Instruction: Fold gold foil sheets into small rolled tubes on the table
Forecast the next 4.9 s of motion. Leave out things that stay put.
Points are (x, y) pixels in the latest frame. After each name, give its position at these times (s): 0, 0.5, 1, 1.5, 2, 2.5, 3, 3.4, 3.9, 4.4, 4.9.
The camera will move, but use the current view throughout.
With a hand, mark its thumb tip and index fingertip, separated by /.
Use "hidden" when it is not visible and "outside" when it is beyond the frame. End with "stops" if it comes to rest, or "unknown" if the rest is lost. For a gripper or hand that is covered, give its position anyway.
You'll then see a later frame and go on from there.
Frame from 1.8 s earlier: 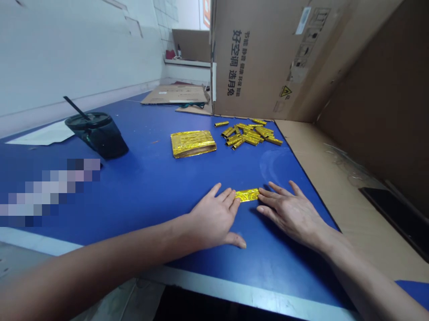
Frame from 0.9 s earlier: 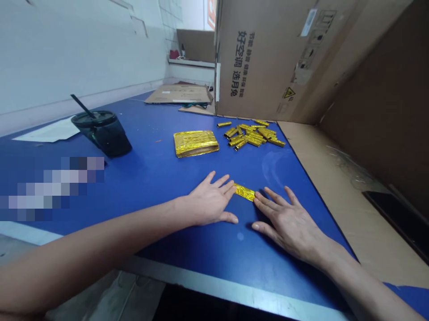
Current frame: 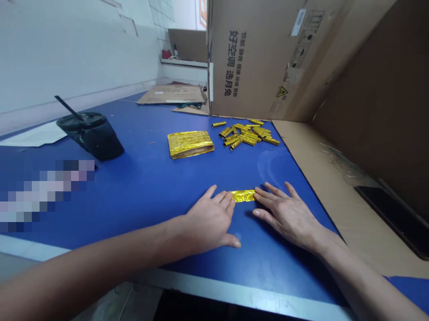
small gold foil sheet: (243, 195) (239, 196) (242, 198) (247, 198) (247, 204) (248, 206) (251, 210) (246, 194) stops
left hand: (242, 244)/(236, 202) (244, 235)/(235, 203) (236, 200)/(234, 197) (242, 195)/(244, 196) (243, 193)/(242, 200) (246, 198)/(245, 204) (247, 197)/(245, 204) (239, 183)/(238, 190) stops
right hand: (254, 212)/(252, 197) (249, 215)/(242, 195) (253, 203)/(244, 200) (255, 200)/(251, 203) (255, 199)/(256, 212) (254, 204)/(255, 215) (252, 203)/(255, 214) (255, 200)/(258, 209) (254, 203)/(258, 206) (253, 205)/(265, 214) (256, 200)/(265, 215)

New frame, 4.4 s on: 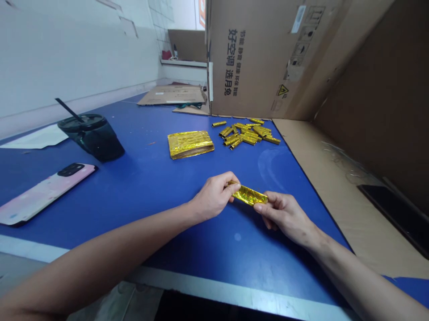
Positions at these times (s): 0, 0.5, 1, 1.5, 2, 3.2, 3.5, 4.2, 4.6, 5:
small gold foil sheet: (249, 195) (247, 195) (248, 197) (248, 205) (247, 199) (250, 207) (249, 194) (248, 201) (250, 204) (254, 205)
left hand: (239, 185)/(239, 190) (237, 183)/(237, 190) (238, 185)/(238, 191) (245, 193)/(244, 200) (238, 186)/(238, 192) (244, 192)/(245, 199) (242, 193)/(245, 192) (240, 216)/(242, 210) (244, 220)/(239, 211) (249, 222)/(245, 208)
right hand: (253, 205)/(265, 214) (256, 200)/(265, 215) (254, 206)/(266, 218) (253, 205)/(258, 218) (253, 207)/(263, 220) (255, 201)/(258, 215) (263, 198)/(254, 194) (245, 221)/(240, 208) (255, 224)/(259, 219) (252, 229)/(257, 215)

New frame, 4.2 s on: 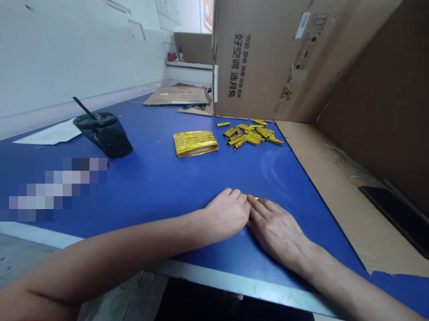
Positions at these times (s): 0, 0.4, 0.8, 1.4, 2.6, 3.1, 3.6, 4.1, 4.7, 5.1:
left hand: (244, 212)/(245, 207) (248, 217)/(243, 208) (252, 218)/(248, 205) (239, 229)/(244, 203) (253, 250)/(249, 207) (254, 253)/(250, 208) (238, 212)/(239, 199) (242, 196)/(243, 184) (237, 204)/(238, 204) (238, 205)/(239, 203)
right hand: (248, 217)/(244, 205) (258, 220)/(262, 216) (255, 225)/(259, 212) (256, 225)/(259, 215) (257, 212)/(257, 194) (254, 211)/(251, 195) (264, 205)/(256, 202) (261, 195)/(256, 197) (266, 197)/(262, 200) (258, 208)/(254, 210)

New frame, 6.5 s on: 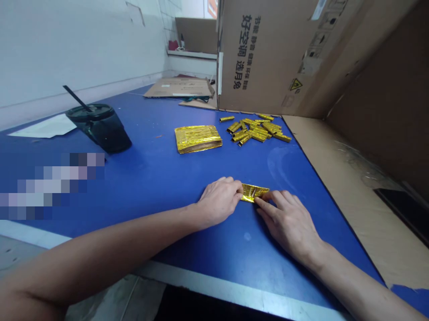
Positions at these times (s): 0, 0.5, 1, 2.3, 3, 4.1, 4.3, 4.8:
left hand: (240, 194)/(240, 196) (243, 206)/(243, 202) (245, 213)/(246, 199) (250, 248)/(259, 204) (253, 248)/(258, 205) (244, 214)/(252, 192) (246, 212)/(251, 191) (246, 209)/(248, 194)
right hand: (261, 209)/(254, 199) (259, 210)/(255, 204) (252, 228)/(254, 224) (272, 201)/(270, 205) (262, 227)/(256, 221) (248, 287)/(237, 228) (248, 294)/(237, 231) (248, 270)/(240, 230)

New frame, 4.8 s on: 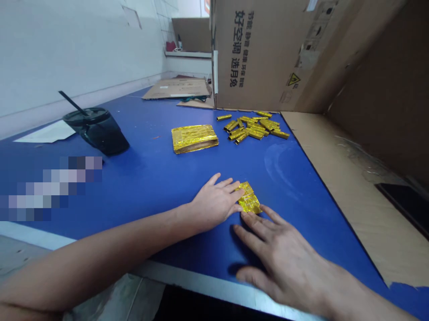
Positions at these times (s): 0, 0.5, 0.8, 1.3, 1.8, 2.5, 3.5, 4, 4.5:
small gold foil sheet: (249, 199) (253, 203) (250, 202) (251, 202) (250, 202) (249, 203) (238, 193) (237, 195) (238, 190)
left hand: (242, 207)/(245, 193) (244, 209)/(249, 194) (244, 208)/(248, 192) (243, 207)/(249, 192) (240, 214)/(246, 201) (241, 207)/(246, 201) (240, 188)/(240, 181) (240, 193)/(238, 189) (232, 185)/(230, 187)
right hand: (240, 268)/(234, 228) (251, 183)/(251, 185) (251, 183)/(253, 186) (252, 183)/(253, 186) (240, 180)/(253, 185) (245, 189)/(248, 186) (241, 180)/(244, 171) (241, 180)/(247, 183) (245, 177)/(246, 180)

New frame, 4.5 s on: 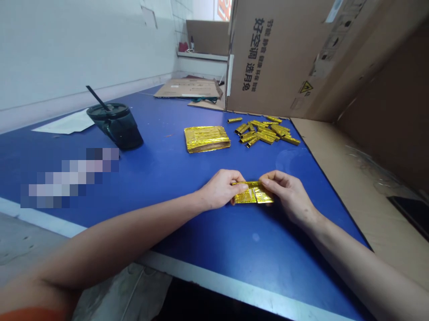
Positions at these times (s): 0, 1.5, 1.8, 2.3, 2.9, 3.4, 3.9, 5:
left hand: (247, 187)/(245, 189) (244, 186)/(242, 192) (241, 185)/(240, 188) (240, 186)/(238, 186) (245, 202)/(244, 198) (242, 194)/(241, 198) (245, 194)/(248, 190) (239, 188)/(243, 190)
right hand: (261, 180)/(261, 184) (258, 188)/(265, 199) (258, 187)/(258, 191) (258, 188)/(257, 190) (260, 201)/(261, 202) (262, 197)/(258, 203) (263, 195)/(256, 196) (262, 194)/(259, 196)

